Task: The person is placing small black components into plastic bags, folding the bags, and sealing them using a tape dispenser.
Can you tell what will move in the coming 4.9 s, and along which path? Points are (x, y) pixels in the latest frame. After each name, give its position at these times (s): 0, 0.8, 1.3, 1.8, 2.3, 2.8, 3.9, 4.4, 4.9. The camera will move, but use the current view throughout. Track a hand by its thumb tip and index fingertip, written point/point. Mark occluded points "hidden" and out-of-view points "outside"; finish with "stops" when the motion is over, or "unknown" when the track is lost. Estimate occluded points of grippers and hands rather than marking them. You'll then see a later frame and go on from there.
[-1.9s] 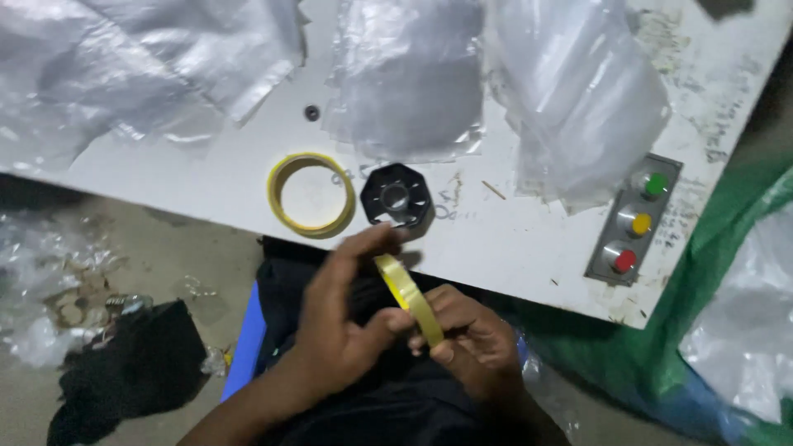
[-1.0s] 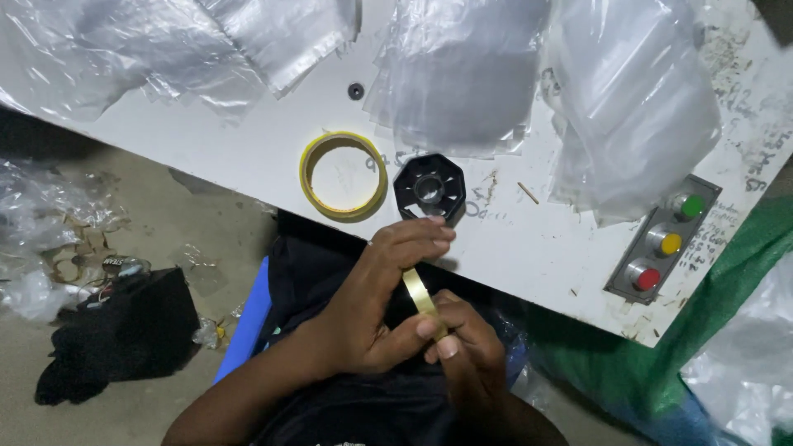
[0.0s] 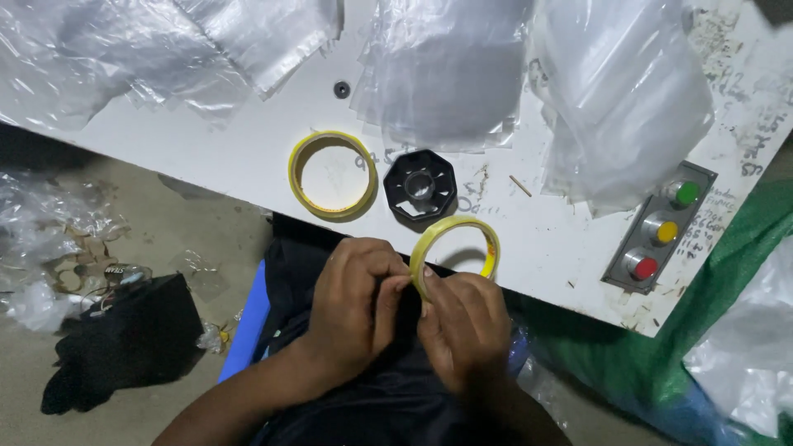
yellow tape roll: (455, 258) (449, 260) (456, 258) (439, 264) (442, 278) (442, 277) (409, 313) (400, 320) (377, 330)
yellow tape roll: (332, 175) (332, 175) (328, 207) (401, 246) (426, 256) (431, 272) (395, 309) (385, 316) (364, 328)
left hand: (398, 276)/(399, 269) (406, 285)/(400, 285) (297, 189)/(284, 184) (386, 292)/(367, 254) (403, 283)/(406, 299) (403, 291)/(408, 305) (308, 323)/(438, 260) (311, 366)/(418, 276) (303, 390)/(394, 286)
right hand: (429, 299)/(428, 276) (431, 301)/(420, 287) (440, 303)/(428, 285) (416, 314)/(429, 299) (419, 318)/(467, 274) (408, 309)/(466, 237) (374, 374)/(447, 267) (374, 373)/(435, 265) (358, 379)/(413, 272)

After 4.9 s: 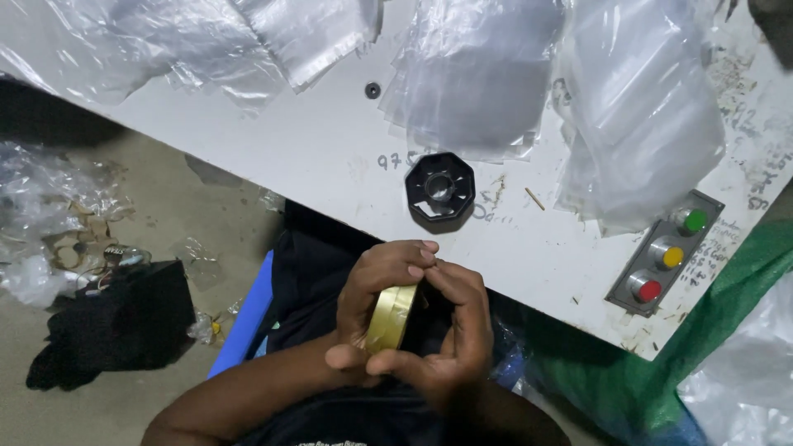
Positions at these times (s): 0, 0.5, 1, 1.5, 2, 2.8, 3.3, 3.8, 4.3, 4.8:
yellow tape roll: (398, 318) (379, 289) (304, 255) (373, 275) (379, 277) (391, 274) (401, 277) (406, 277) (387, 285) (388, 313)
yellow tape roll: (384, 316) (361, 285) (304, 251) (359, 268) (368, 271) (383, 268) (392, 270) (398, 269) (375, 280) (374, 309)
black octagonal tape hub: (440, 188) (440, 188) (436, 196) (401, 291) (401, 295) (411, 296) (421, 300) (424, 303) (416, 301) (414, 311)
left hand: (328, 366)/(418, 277) (287, 297)/(390, 244) (212, 212)/(328, 206) (307, 222)/(400, 235) (329, 231)/(409, 249) (351, 235)/(430, 253) (352, 235)/(439, 258) (369, 252)/(439, 264) (327, 296)/(424, 260) (338, 348)/(414, 275)
right hand: (373, 366)/(433, 268) (420, 368)/(424, 277) (398, 209)/(449, 173) (387, 335)/(417, 258) (395, 340)/(411, 267) (420, 330)/(420, 281) (412, 336)/(440, 277) (423, 339)/(427, 293) (406, 353)/(454, 290) (392, 353)/(446, 277)

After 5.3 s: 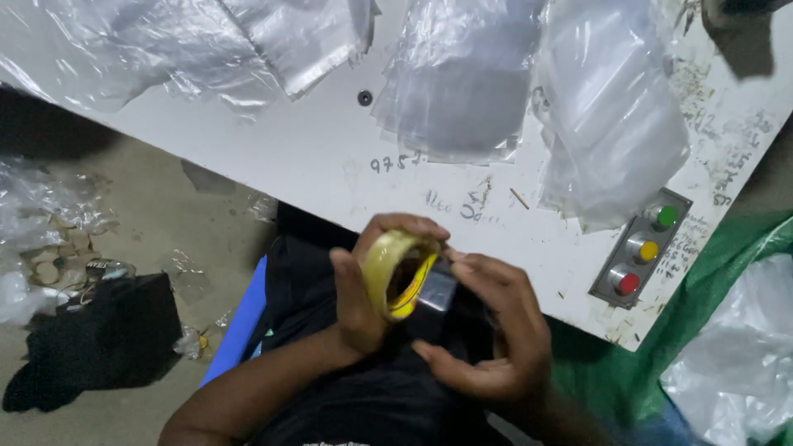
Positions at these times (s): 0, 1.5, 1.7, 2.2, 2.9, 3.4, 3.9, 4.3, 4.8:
yellow tape roll: (405, 275) (411, 267) (389, 238) (403, 257) (419, 269) (411, 268) (417, 263) stops
yellow tape roll: (390, 269) (406, 261) (385, 240) (395, 251) (410, 262) (406, 260) (413, 254) stops
black octagonal tape hub: (435, 301) (442, 327) (491, 296) (408, 276) (426, 290) (425, 289) (423, 292) (425, 294) (426, 284)
left hand: (336, 260)/(420, 239) (377, 224)/(443, 217) (340, 191)/(412, 196) (385, 223)/(432, 223) (401, 233)/(446, 237) (390, 235)/(446, 243) (393, 238)/(444, 250) (395, 239)/(442, 257) (398, 234)/(441, 243)
right hand: (422, 346)/(465, 273) (460, 279)/(431, 259) (558, 270)/(496, 250) (389, 317)/(413, 245) (422, 329)/(448, 268) (419, 346)/(437, 259) (421, 322)/(429, 275) (419, 331)/(426, 281) (419, 322)/(440, 252)

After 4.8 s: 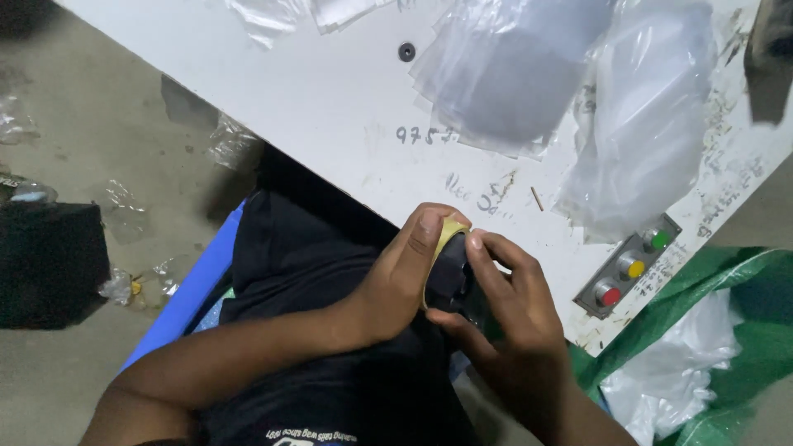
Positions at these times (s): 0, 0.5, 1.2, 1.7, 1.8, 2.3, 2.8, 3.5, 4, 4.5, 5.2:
yellow tape roll: (442, 247) (446, 265) (415, 262) (418, 277) (413, 282) (409, 283) (417, 296) (470, 256) (477, 263) (471, 307) (472, 268)
yellow tape roll: (440, 237) (440, 252) (424, 249) (425, 264) (420, 270) (417, 271) (421, 281) (476, 242) (481, 246) (475, 294) (477, 254)
black octagonal tape hub: (451, 274) (455, 309) (406, 272) (431, 250) (423, 246) (422, 248) (422, 251) (481, 233) (471, 279) (474, 258) (477, 236)
left hand: (430, 215)/(468, 231) (405, 237)/(484, 245) (314, 241)/(416, 214) (323, 310)/(413, 247) (339, 349)/(412, 253) (364, 385)/(389, 258) outside/(399, 302) (445, 307)/(465, 215) (444, 271)/(449, 213) (484, 437)/(448, 279) (468, 362)/(461, 233)
right hand: (434, 312)/(475, 242) (449, 353)/(531, 242) (406, 285)/(448, 252) (413, 313)/(441, 257) (394, 318)/(432, 254) (392, 303)/(421, 261) (399, 333)/(410, 296) (490, 281)/(521, 245) (488, 291)/(508, 235) (451, 310)/(470, 275) (467, 275)/(485, 234)

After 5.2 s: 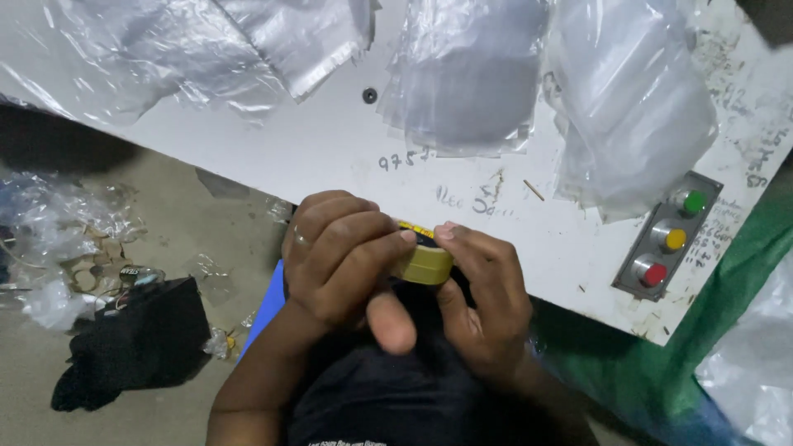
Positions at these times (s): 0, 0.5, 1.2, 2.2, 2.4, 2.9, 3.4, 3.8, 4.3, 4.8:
yellow tape roll: (423, 269) (414, 223) (447, 234) (442, 247) (448, 240) (457, 262) (453, 255) (441, 264) (447, 229) (710, 130)
yellow tape roll: (425, 255) (420, 211) (449, 219) (441, 259) (448, 248) (456, 274) (451, 266) (441, 275) (451, 242) (693, 134)
black octagonal tape hub: (421, 240) (406, 240) (445, 248) (450, 230) (448, 242) (461, 243) (454, 243) (455, 246) (456, 249) (685, 138)
small thin wooden stick: (534, 190) (534, 190) (534, 190) (534, 190) (534, 190) (534, 190) (534, 190) (534, 190) (536, 192) outside
left hand: (391, 343)/(400, 240) (310, 192)/(383, 186) (430, 243)/(431, 194) (426, 255)/(434, 220) (426, 284)/(431, 273) (437, 292)/(440, 253) (434, 264)/(435, 236) (416, 284)/(417, 242) (426, 268)/(417, 225) (691, 67)/(688, 68)
right hand: (438, 277)/(444, 237) (424, 267)/(444, 227) (474, 252)/(477, 213) (470, 263)/(474, 229) (484, 271)/(499, 245) (485, 274)/(499, 245) (453, 274)/(475, 241) (454, 286)/(478, 237) (543, 207)/(552, 206) outside

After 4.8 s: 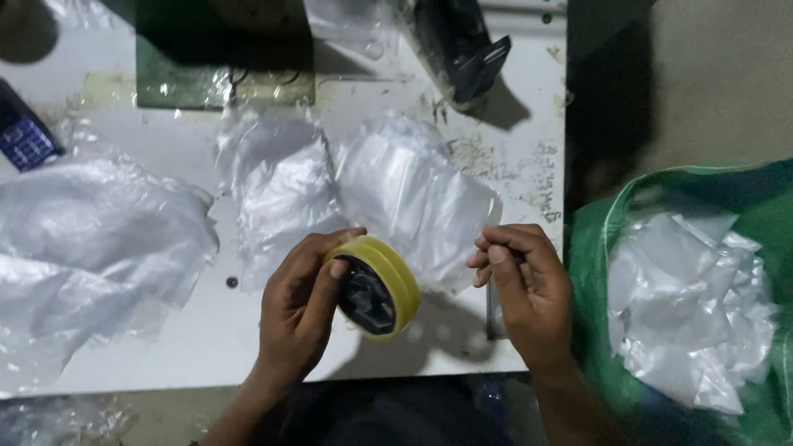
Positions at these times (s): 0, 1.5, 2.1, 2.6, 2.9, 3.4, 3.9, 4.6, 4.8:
yellow tape roll: (380, 284) outside outside outside outside outside outside outside outside
yellow tape roll: (370, 291) outside outside outside outside outside outside outside outside
black octagonal tape hub: (365, 296) outside outside outside outside outside outside outside outside
left hand: (339, 263)/(357, 247) (474, 27)/(464, 0) (454, 19)/(446, 0) (454, 14)/outside (456, 12)/outside (462, 22)/(451, 8) (459, 24)/(437, 8) (464, 56)/(472, 44) (511, 88)/(511, 84)
right hand: (495, 250)/(482, 233) outside outside outside outside outside outside/(460, 4) (530, 13)/(517, 38) (521, 30)/(500, 77)

